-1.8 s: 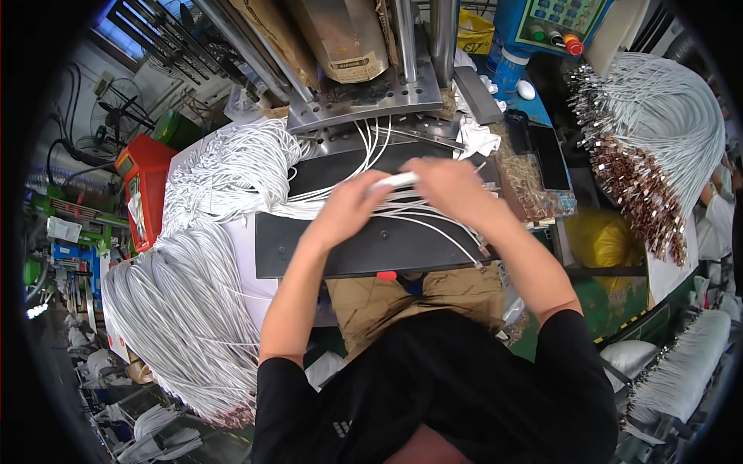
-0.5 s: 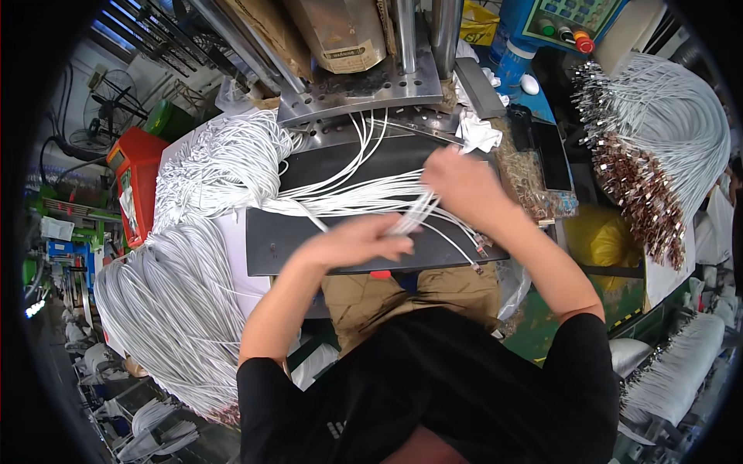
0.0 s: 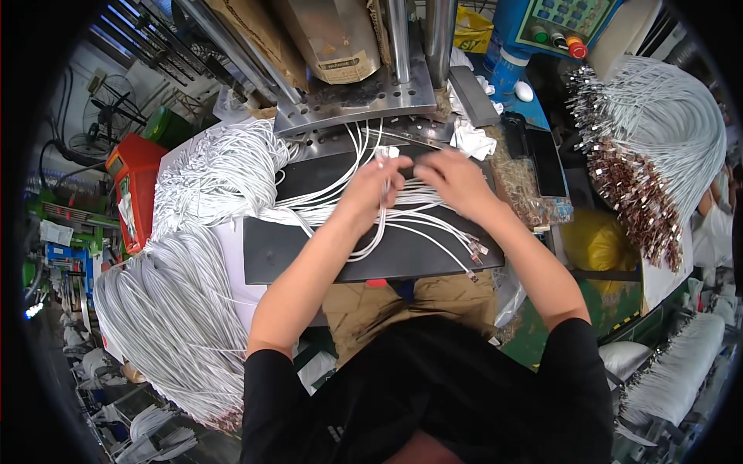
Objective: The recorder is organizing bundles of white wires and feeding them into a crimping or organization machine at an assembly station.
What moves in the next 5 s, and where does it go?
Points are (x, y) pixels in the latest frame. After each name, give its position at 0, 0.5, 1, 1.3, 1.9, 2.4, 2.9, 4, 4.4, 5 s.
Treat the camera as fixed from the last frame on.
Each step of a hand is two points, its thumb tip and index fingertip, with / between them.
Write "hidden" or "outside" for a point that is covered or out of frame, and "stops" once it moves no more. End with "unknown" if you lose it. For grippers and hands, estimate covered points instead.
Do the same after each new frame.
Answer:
metal connector holder bar: (409, 138) (400, 140) (412, 148) (410, 154) (408, 155) (410, 160) (412, 161) (419, 161) (419, 155) (411, 162)
bundle of white cables: (401, 200) (396, 231) stops
set of four white cables: (383, 203) (388, 197) (392, 204) (399, 207) (396, 207) (398, 208) (399, 208) (396, 209) (396, 207) (399, 216)
left hand: (397, 166)/(408, 169) (390, 159)/(400, 160) (413, 177)/(415, 186) (413, 174)/(418, 180) (408, 183)/(399, 188) (410, 187)/(401, 191) (410, 184)/(400, 191) (409, 177)/(412, 187) (385, 177)/(390, 185) (389, 185)/(390, 192)
right hand: (422, 174)/(423, 160) (414, 147)/(419, 135) (428, 149)/(418, 154) (422, 161)/(417, 155) (426, 168)/(421, 161) (425, 171)/(421, 162) (422, 172)/(419, 161) (423, 182)/(424, 170) (427, 176)/(429, 165) (428, 180)/(430, 172)

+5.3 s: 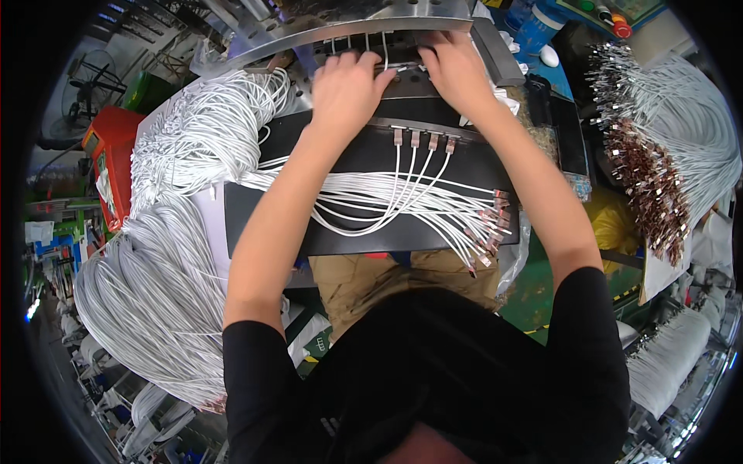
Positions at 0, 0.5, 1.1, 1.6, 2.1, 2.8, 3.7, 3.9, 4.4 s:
metal connector holder bar: (423, 128) (423, 128) (423, 128) (378, 30) hidden hidden hidden hidden hidden
metal connector holder bar: hidden hidden (401, 85) (425, 90) stops
set of four white cables: (363, 64) (368, 87) hidden hidden hidden hidden hidden hidden hidden
set of four white cables: (414, 186) (414, 186) (416, 177) (379, 90) (379, 88) (373, 92) (372, 107) stops
left hand: (388, 69)/(375, 71) (380, 76)/(369, 79) (414, 198)/(421, 180) (407, 122)/(392, 127) (378, 53)/(373, 53) (356, 61)/(349, 40) (309, 259)/(320, 264) (304, 258)/(310, 256) (297, 256)/(306, 254)
right hand: (418, 51)/(428, 39) (402, 4)/outside (462, 108)/(459, 93) (411, 30)/(417, 23) (406, 17)/(404, 12) (368, 58)/(378, 26) (490, 266)/(479, 257) (478, 271)/(474, 254) (463, 265)/(464, 245)

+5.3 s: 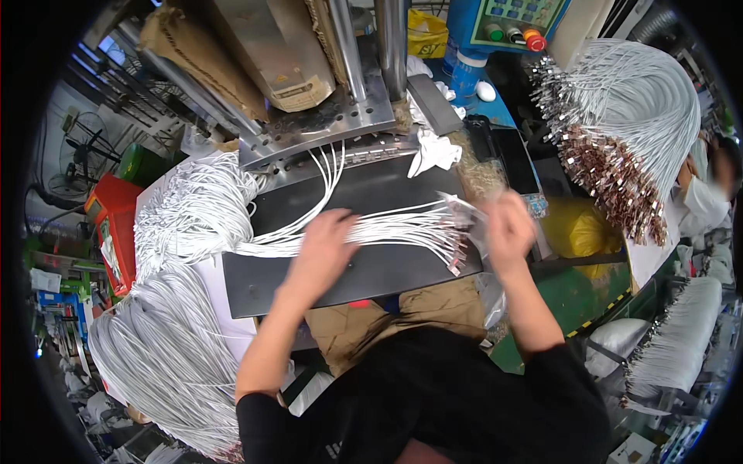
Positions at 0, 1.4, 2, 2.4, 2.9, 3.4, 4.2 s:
bundle of white cables: (371, 230) (366, 230) (371, 245) stops
set of four white cables: hidden hidden (344, 203) (339, 216) (372, 246) (353, 221) (361, 231)
left hand: (355, 247)/(358, 219) (351, 220)/(344, 220) (338, 212)/(328, 208) (323, 224)/(315, 217) (380, 249)/(394, 254) (350, 174)/(365, 176) (384, 196)/(388, 201)
right hand: (485, 207)/(479, 207) (395, 211)/(387, 194) (382, 211)/(373, 194) (387, 209)/(379, 201) (392, 184)/(388, 168) (401, 179)/(396, 166) (393, 171)/(382, 169)

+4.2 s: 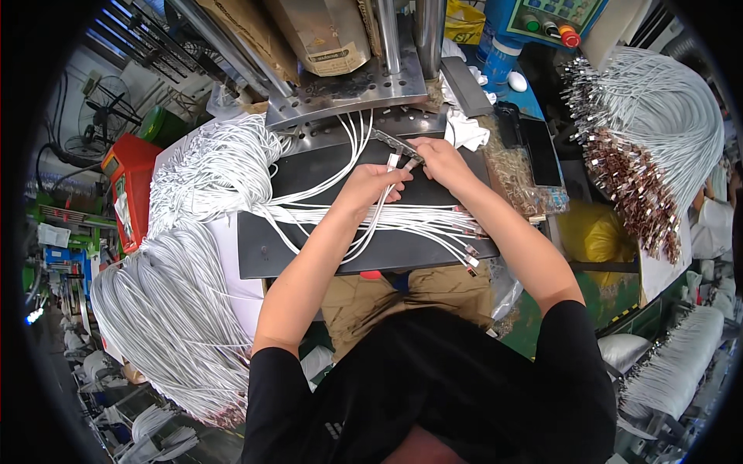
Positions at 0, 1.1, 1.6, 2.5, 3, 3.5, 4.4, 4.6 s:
metal connector holder bar: hidden hidden hidden hidden (381, 128) (407, 132) stops
metal connector holder bar: (397, 144) (402, 152) (403, 155) (397, 165) (397, 165) (355, 103) hidden hidden
set of four white cables: (356, 151) (356, 151) (356, 151) (336, 143) hidden hidden hidden hidden
set of four white cables: (381, 203) (385, 205) (386, 206) (392, 213) (392, 213) (361, 160) (358, 129) (362, 132)
left hand: (406, 172)/(410, 179) (396, 177)/(391, 187) (383, 165)/(384, 178) (320, 160)/(325, 163) (363, 230)/(362, 226) (387, 192)/(376, 194) (373, 100)/(365, 111) (351, 105)/(346, 95)
right hand: (417, 149)/(406, 147) (409, 172)/(411, 159) (414, 174)/(411, 162) (378, 55)/(380, 46) (419, 130)/(419, 114) (395, 98)/(397, 90) (374, 52)/(382, 47) (366, 78)/(367, 68)

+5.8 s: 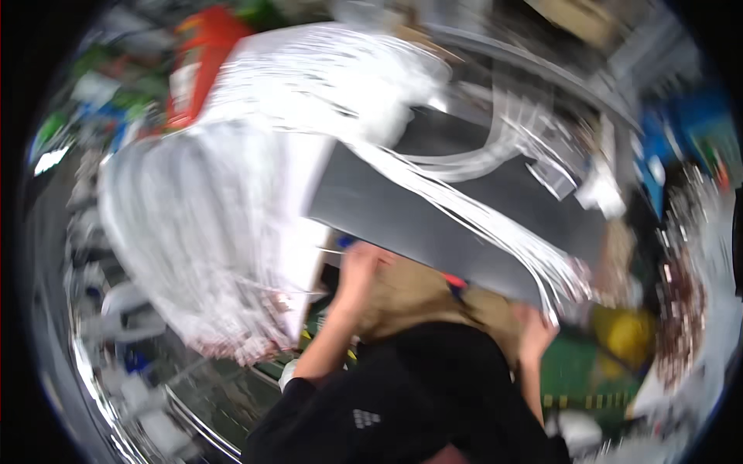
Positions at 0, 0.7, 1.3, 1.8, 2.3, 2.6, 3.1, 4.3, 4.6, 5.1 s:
metal connector holder bar: (548, 155) (548, 155) (548, 155) (548, 155) (548, 155) (548, 155) (548, 155) (548, 155) (548, 155) (536, 168)
bundle of white cables: (464, 211) (464, 211) (464, 211) (504, 198) (534, 183) (501, 188) (521, 201) (507, 211) (512, 224) (500, 235)
set of four white cables: hidden hidden hidden hidden hidden hidden hidden (521, 251) (502, 214) (503, 206)
left hand: (380, 245)/(389, 251) (393, 240)/(403, 247) (489, 262)/(519, 249) (431, 158)/(434, 148) (505, 190)/(506, 179) (452, 154)/(444, 151) (497, 191)/(489, 185) (533, 252)/(535, 263) (537, 193)/(538, 204) (536, 169)/(540, 175)
right hand: (531, 312)/(527, 311) (539, 310)/(542, 307) (555, 198)/(561, 185) (555, 333)/(554, 332) (581, 240)/(593, 204) (547, 215)/(551, 193) (563, 219)/(563, 197) (552, 210)/(541, 195) (548, 221)/(548, 210) (556, 193)/(556, 175)

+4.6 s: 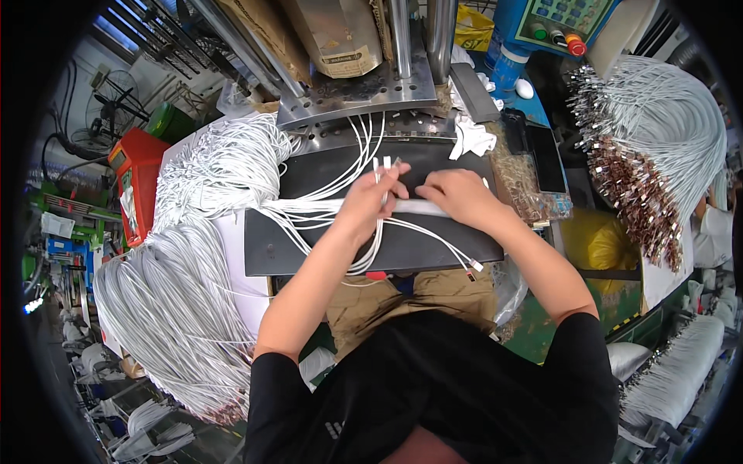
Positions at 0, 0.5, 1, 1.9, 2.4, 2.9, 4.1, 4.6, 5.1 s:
metal connector holder bar: (416, 139) (411, 153) (414, 144) (412, 142) (415, 143) (415, 148) (421, 153) (421, 149) (416, 160)
bundle of white cables: (401, 206) (405, 223) stops
set of four white cables: (381, 203) (387, 197) (394, 203) (393, 207) (399, 207) (397, 206) (403, 203) (406, 204) (401, 211)
left hand: (398, 171)/(409, 179) (395, 153)/(407, 156) (420, 177)/(416, 182) (417, 175)/(416, 181) (426, 180)/(422, 184) (418, 174)/(419, 183) (399, 163)/(408, 177) (401, 198)/(396, 204) (393, 178)/(398, 187)
right hand: (426, 187)/(426, 178) (427, 162)/(420, 148) (432, 146)/(423, 146) (437, 150)/(428, 148) (441, 151)/(429, 148) (432, 162)/(429, 152) (426, 171)/(431, 160) (429, 168)/(432, 157) (431, 181)/(433, 166)

